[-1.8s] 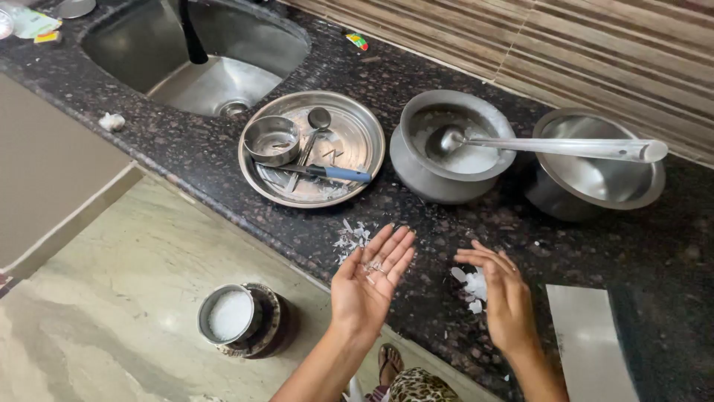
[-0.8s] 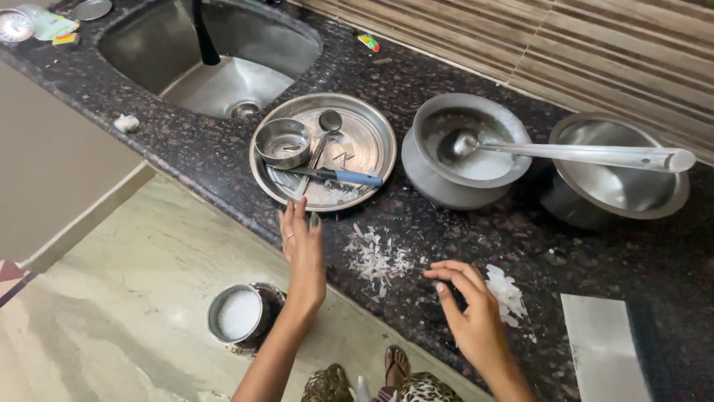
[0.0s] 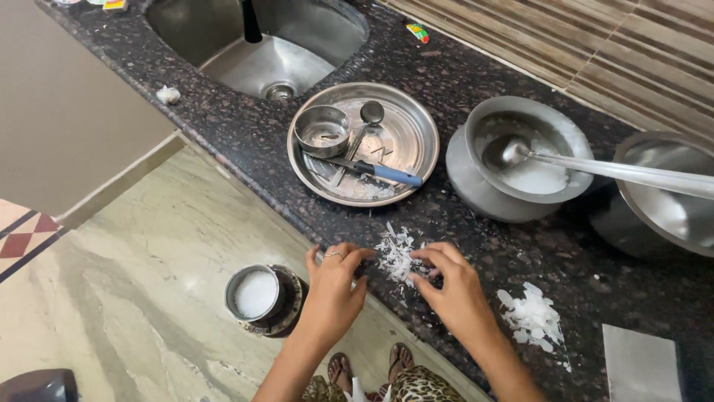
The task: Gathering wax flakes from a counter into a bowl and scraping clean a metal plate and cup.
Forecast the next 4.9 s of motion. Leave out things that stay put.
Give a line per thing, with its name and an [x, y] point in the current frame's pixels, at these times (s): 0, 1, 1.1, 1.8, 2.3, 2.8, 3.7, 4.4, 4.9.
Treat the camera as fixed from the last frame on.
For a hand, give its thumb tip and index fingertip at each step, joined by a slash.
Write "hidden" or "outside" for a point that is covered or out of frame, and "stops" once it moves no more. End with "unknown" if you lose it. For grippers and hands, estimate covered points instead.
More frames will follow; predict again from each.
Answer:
small white wax shavings: [398, 255] [398, 255] [398, 255] [408, 257] [404, 254] [394, 249] [423, 277] stops
left hand: [363, 281]/[371, 255] [393, 272]/[395, 265] [391, 272]/[391, 267] [401, 264]/[399, 259] [386, 244]/[385, 238] [373, 205]/[367, 191] [376, 264]/[399, 241] [350, 259]/[374, 239] [378, 266]/[402, 251]
right hand: [411, 276]/[413, 253] [517, 309]/[522, 284] [471, 286]/[474, 259] [408, 279]/[413, 258] [420, 269]/[422, 261] [391, 274]/[393, 258] [508, 290]/[511, 268] [402, 253]/[402, 242] [528, 297]/[529, 279]

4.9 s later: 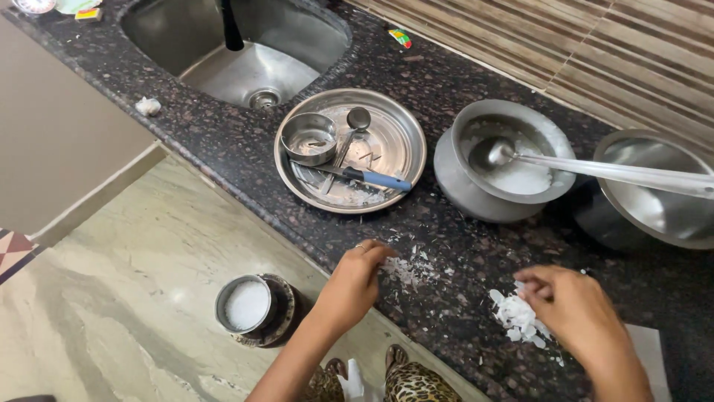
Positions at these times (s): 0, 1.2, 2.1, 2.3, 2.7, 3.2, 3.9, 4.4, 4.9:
left hand: [370, 270]/[394, 254] [369, 271]/[381, 260] [371, 276]/[388, 260] [372, 276]/[392, 260] [360, 277]/[379, 266] [369, 275]/[383, 263] [368, 262]/[366, 246] [473, 317]/[477, 301] [404, 282]/[412, 273]
right hand: [517, 295]/[518, 277] [495, 291]/[499, 273] [496, 291]/[500, 283] [462, 288]/[459, 276] [412, 282]/[414, 277] [520, 311]/[520, 288] [416, 249]/[419, 236] [484, 273]/[487, 267] [445, 284]/[447, 272]

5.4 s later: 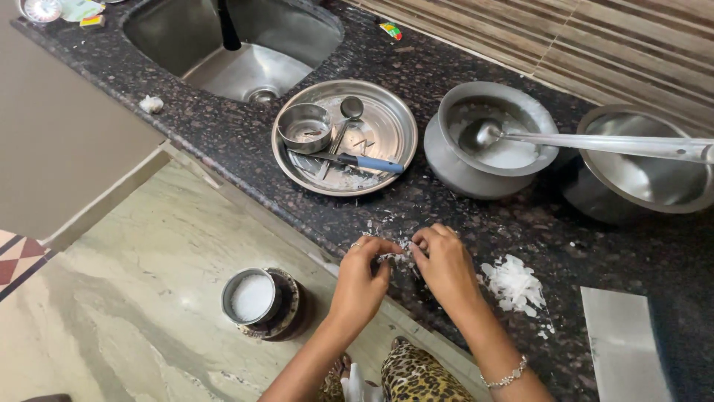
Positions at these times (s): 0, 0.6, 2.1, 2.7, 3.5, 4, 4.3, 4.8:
left hand: [384, 265]/[396, 251] [388, 248]/[396, 236] [345, 258]/[359, 245] [347, 254]/[360, 245] [345, 254]/[357, 242] [382, 275]/[389, 227] [337, 261]/[343, 214] [340, 260]/[359, 240]
right hand: [412, 249]/[416, 242] [414, 278]/[420, 270] [460, 303]/[458, 294] [416, 259]/[395, 254] [437, 283]/[435, 276] [412, 280]/[399, 272] [411, 282]/[396, 285] [420, 264]/[407, 267]

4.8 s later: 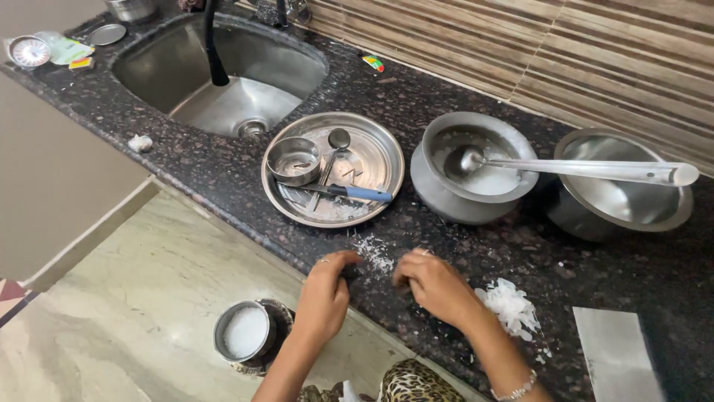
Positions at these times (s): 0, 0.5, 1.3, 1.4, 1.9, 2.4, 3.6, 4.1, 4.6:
steel bench scraper with dark handle: [623, 357] [623, 357] [596, 307] [573, 291] [535, 289] [528, 297] [516, 294] [507, 296] [500, 293]
pile of large white wax flakes: [509, 307] [509, 307] [509, 307] [509, 307] [499, 299] [493, 306] [486, 309] [486, 318] [475, 306]
left hand: [337, 280]/[355, 259] [349, 269]/[364, 248] [505, 269]/[503, 238] [481, 261]/[483, 232] [467, 260]/[476, 235] [464, 260]/[476, 234] [443, 262]/[449, 232] [444, 267]/[448, 234] [432, 263]/[437, 232]
right hand: [415, 280]/[403, 283] [378, 273]/[391, 238] [587, 314]/[627, 310] [565, 300]/[601, 276] [534, 296]/[556, 276] [526, 303]/[549, 280] [517, 300]/[536, 270] [508, 308]/[527, 284] [498, 312]/[517, 285]

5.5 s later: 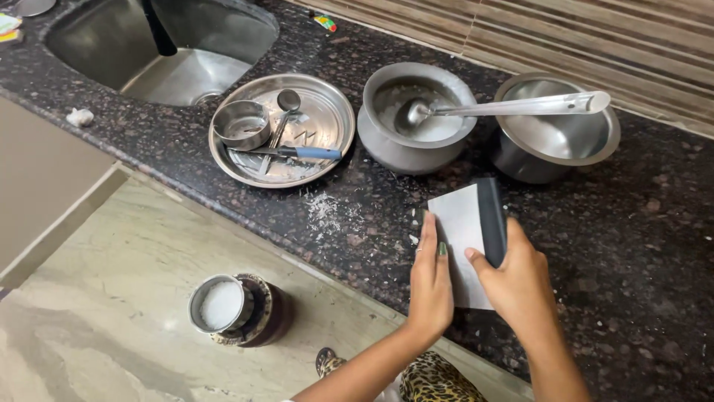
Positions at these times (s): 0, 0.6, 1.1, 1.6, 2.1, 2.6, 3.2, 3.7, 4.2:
steel bench scraper with dark handle: [470, 243] [491, 247] [544, 254] [570, 287] stops
pile of large white wax flakes: hidden hidden [464, 249] [464, 249] [450, 259] [456, 261] [444, 269] [455, 271] [481, 245]
left hand: [440, 253]/[428, 214] [445, 225]/[447, 213] [466, 265]/[473, 262] [421, 223]/[421, 203] [412, 229]/[420, 203] [397, 231]/[401, 202] [396, 235]/[404, 207] stops
right hand: [469, 250]/[491, 232] [489, 254]/[504, 227] [541, 259]/[558, 239] [570, 280]/[621, 261] [450, 265]/[447, 228] [428, 285]/[417, 264] [425, 284]/[427, 261] [440, 267]/[450, 262] [468, 215]/[465, 228]

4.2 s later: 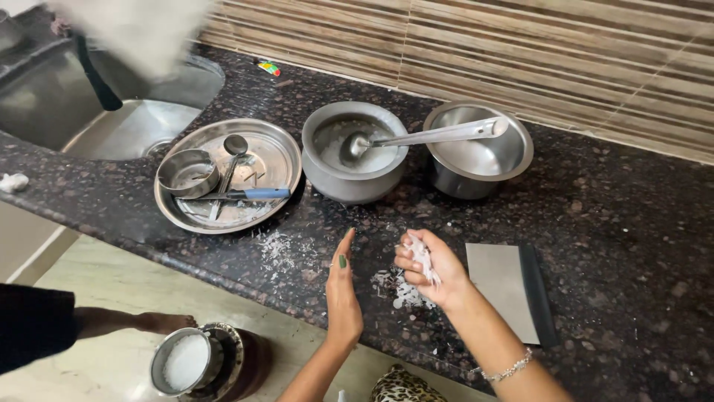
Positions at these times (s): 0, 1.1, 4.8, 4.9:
pile of large white wax flakes: [422, 259] [410, 189] hidden hidden
left hand: [340, 260]/[350, 232] [339, 262]/[353, 236] [361, 261]/[377, 250] [357, 264]/[374, 250]
right hand: [413, 232]/[411, 245] [404, 166]/[393, 176] [659, 319]/[690, 311] [547, 312]/[572, 279]

